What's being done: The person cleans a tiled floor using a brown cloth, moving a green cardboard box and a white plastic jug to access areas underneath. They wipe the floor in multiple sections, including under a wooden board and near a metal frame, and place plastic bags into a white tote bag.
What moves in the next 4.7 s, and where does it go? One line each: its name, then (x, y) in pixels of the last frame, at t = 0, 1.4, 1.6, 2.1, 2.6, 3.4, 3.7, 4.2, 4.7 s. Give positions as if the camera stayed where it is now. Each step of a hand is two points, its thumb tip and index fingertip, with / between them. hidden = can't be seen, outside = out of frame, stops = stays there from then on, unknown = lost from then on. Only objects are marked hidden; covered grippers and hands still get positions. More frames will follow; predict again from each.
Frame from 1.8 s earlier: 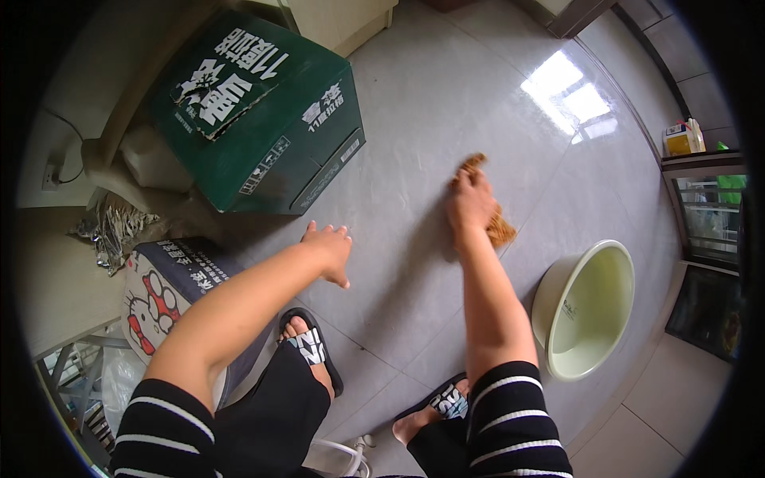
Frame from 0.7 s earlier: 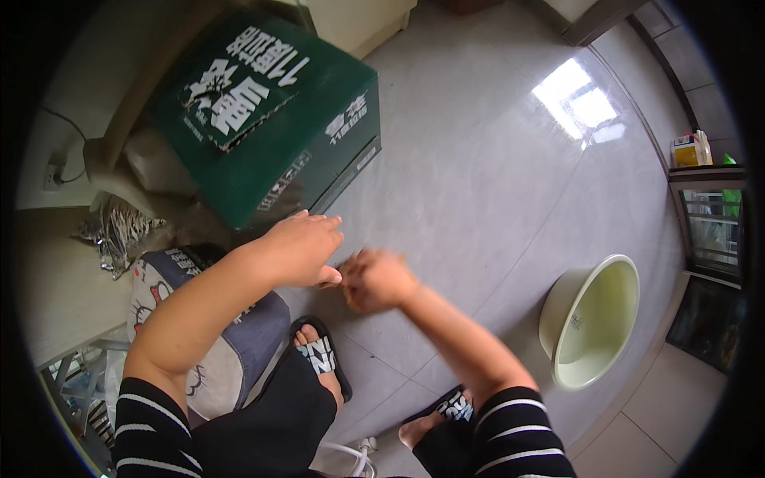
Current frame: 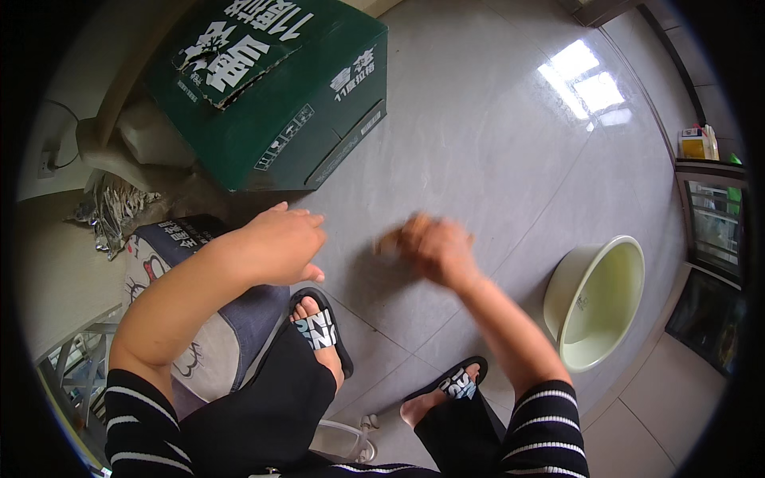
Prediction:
brown cloth: (409, 243) (353, 268) stops
green cardboard box: (270, 90) (275, 65) (280, 62) (279, 36) stops
Hello Kitty stool: (206, 311) (206, 311) (206, 311) (206, 311) (192, 307) (224, 359) (223, 379) (192, 409) (192, 409)
clear plastic bag with orange print: hidden (146, 232) (146, 232) (146, 232) (146, 232) (146, 232) (146, 232) (146, 232) (211, 255)
left hand: (311, 281)/(311, 245) (260, 129)/(286, 140) (253, 126)/(278, 137) (250, 63)/(269, 87) (147, 324)/(135, 321) (205, 406)/(203, 407) (207, 420)/(204, 419) (188, 320)/(174, 309) (171, 288)/(178, 276)
right hand: (416, 255)/(407, 247) (318, 178)/(355, 116) (303, 140)/(351, 92) (282, 98)/(330, 70) (262, 298)/(280, 255) (296, 298)/(303, 269) (383, 276)/(390, 259) (362, 280)/(363, 250) (231, 264)/(238, 234)

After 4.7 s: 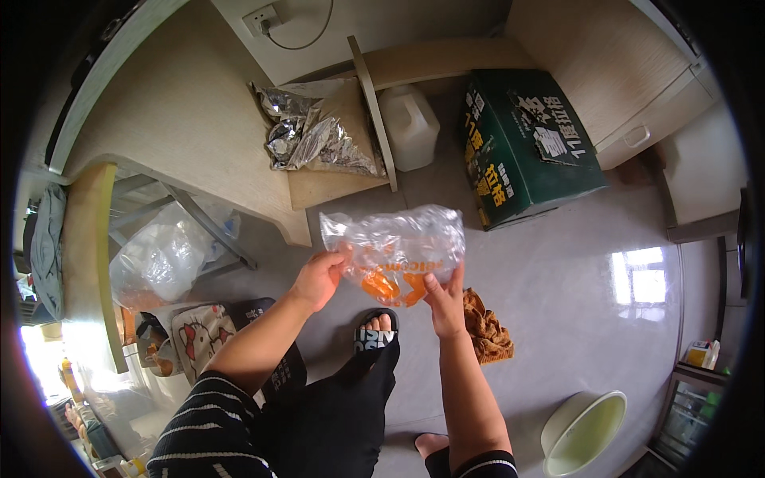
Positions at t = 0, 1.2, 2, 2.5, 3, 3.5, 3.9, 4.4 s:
brown cloth: (484, 329) (484, 329) (484, 329) (484, 329) (484, 329) (488, 325) (479, 314) (437, 192)
clear plastic bag with orange print: (394, 253) (189, 468) (146, 399) hidden hidden hidden hidden hidden
left hand: (339, 249)/(352, 245) outside (147, 427)/(132, 428) (198, 334)/(203, 327) (163, 345)/(158, 329) (351, 296)/(355, 278) (361, 282)/(365, 251) (359, 289)/(365, 253)
right hand: (425, 276)/(433, 258) outside/(187, 449) (130, 432)/(126, 399) (164, 407)/(167, 384) outside/(310, 450) (466, 344)/(488, 320) (467, 322)/(470, 304) (430, 205)/(425, 188)

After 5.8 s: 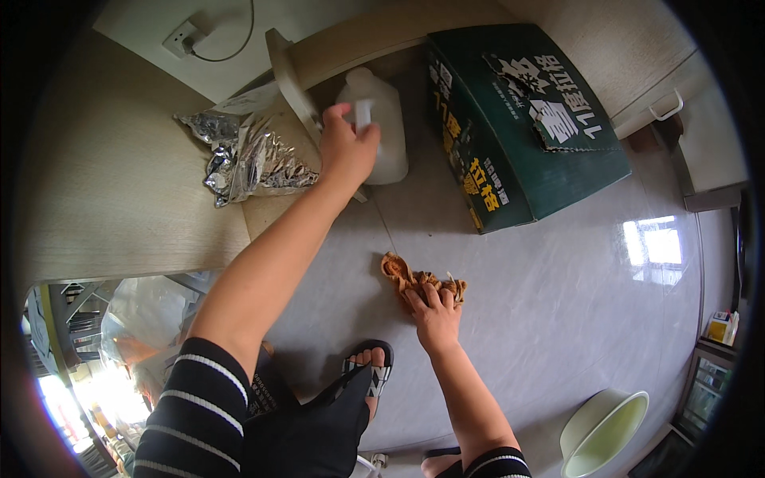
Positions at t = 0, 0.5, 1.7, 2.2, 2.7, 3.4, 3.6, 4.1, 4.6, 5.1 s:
brown cloth: (421, 283) (469, 313) (444, 343) (351, 251) (445, 305) (279, 260) (302, 238) (425, 206) (395, 143) (435, 308)
white plastic jug: (375, 125) (407, 256) (370, 286) (350, 310) (335, 296) (244, 201) (237, 194) stops
left hand: (375, 126)/(346, 111) (382, 286)/(372, 239) (332, 288)/(355, 280) (328, 292)/(340, 286) (304, 307)/(301, 287) (198, 206)/(191, 185) (221, 217)/(193, 188) (377, 287)/(379, 237) (380, 287)/(382, 239) (344, 311)/(350, 285)
right hand: (420, 311)/(411, 291) (461, 337)/(471, 314) (449, 354)/(437, 339) (374, 294)/(359, 271) (449, 320)/(444, 300) (283, 266)/(284, 229) (312, 249)/(309, 214) (412, 229)/(407, 208) (406, 165)/(394, 150) (437, 295)/(422, 287)

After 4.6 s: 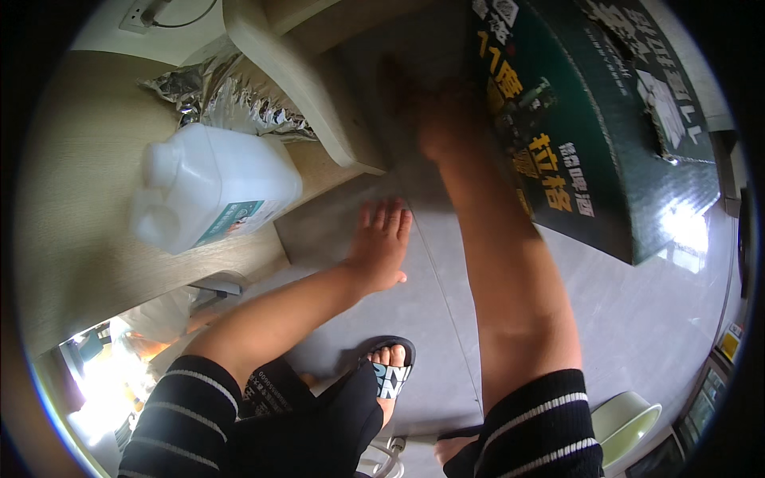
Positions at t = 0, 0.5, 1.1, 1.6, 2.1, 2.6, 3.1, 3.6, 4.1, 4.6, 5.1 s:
brown cloth: (418, 96) (466, 310) (505, 341) (317, 239) (436, 238) (423, 284) (485, 304) (472, 321) (440, 261) (370, 136) outside
left hand: (401, 273)/(403, 216) (360, 302)/(365, 271) (346, 311)/(344, 275) (314, 314)/(307, 282) (321, 328)/(311, 284) (327, 326)/(311, 281) (326, 308)/(309, 280) (332, 271)/(320, 246) (341, 126)/(256, 84) (333, 118)/(257, 73) (335, 125)/(266, 80)
right hand: (433, 124)/(417, 105) (469, 294)/(452, 285) (475, 353)/(472, 344) (326, 264)/(310, 248) (437, 250)/(425, 221) (420, 320)/(404, 310) (486, 313)/(488, 289) (460, 338)/(453, 321) (432, 260)/(454, 222) (372, 141)/(373, 114) outside

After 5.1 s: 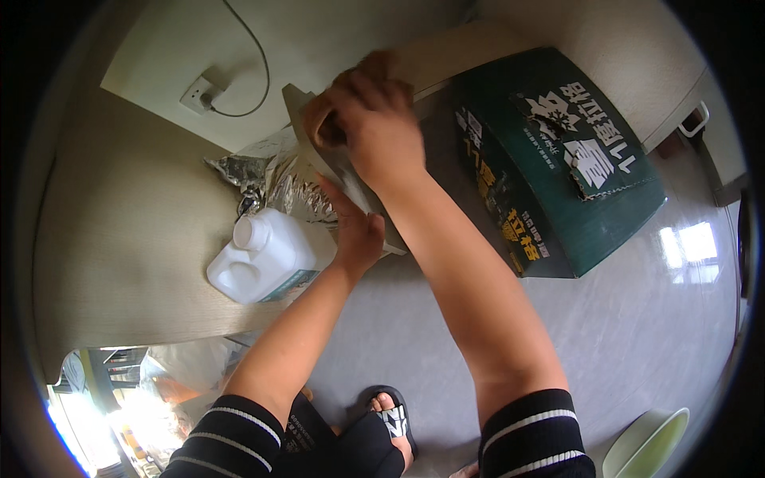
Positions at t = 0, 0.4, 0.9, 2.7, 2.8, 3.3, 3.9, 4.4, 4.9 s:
brown cloth: (347, 102) (371, 167) (410, 231) (444, 337) (442, 369) (447, 369) (339, 265) (337, 254) (345, 286)
white plastic jug: (262, 257) (262, 257) (262, 257) (262, 257) (262, 257) (281, 268) (320, 400) (318, 385) (308, 380)
left hand: (369, 216)/(319, 179) (378, 210)/(325, 176) (370, 215)/(316, 179) (388, 223)/(333, 183) (388, 260)/(343, 208) (254, 284)/(236, 257) (302, 416)/(299, 392) (303, 409)/(298, 388) (285, 404)/(272, 379)
right hand: (356, 126)/(341, 95) (371, 182)/(368, 154) (401, 239)/(402, 226) (444, 351)/(437, 337) (444, 383)/(435, 371) (448, 385)/(437, 374) (355, 276)/(347, 252) (327, 284)/(316, 260) (347, 281)/(338, 257)

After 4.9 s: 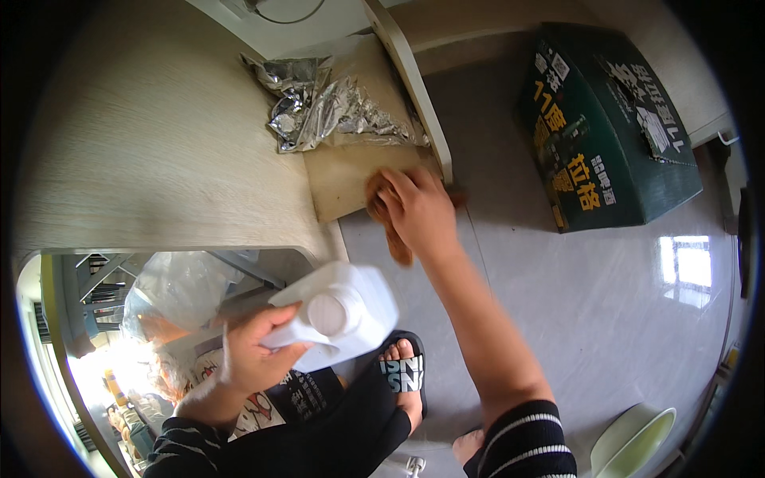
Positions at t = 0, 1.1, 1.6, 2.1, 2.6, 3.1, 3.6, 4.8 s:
brown cloth: (388, 209) (470, 331) (476, 354) (598, 248) (618, 253) (539, 381) (565, 346) (608, 374)
white plastic jug: (335, 314) (335, 157) (333, 163) stops
left hand: (308, 343)/(296, 308) (293, 146)/(291, 109) (426, 334)/(451, 290) (441, 322)/(456, 281) (478, 339)/(501, 294) (481, 337)/(505, 296) (480, 340)/(506, 292) (480, 340)/(510, 288)
right hand: (391, 204)/(386, 176) (471, 334)/(461, 331) (485, 360)/(470, 355) (582, 276)/(590, 246) (618, 257)/(617, 237) (540, 390)/(540, 376) (553, 366)/(555, 344) (604, 384)/(611, 368)

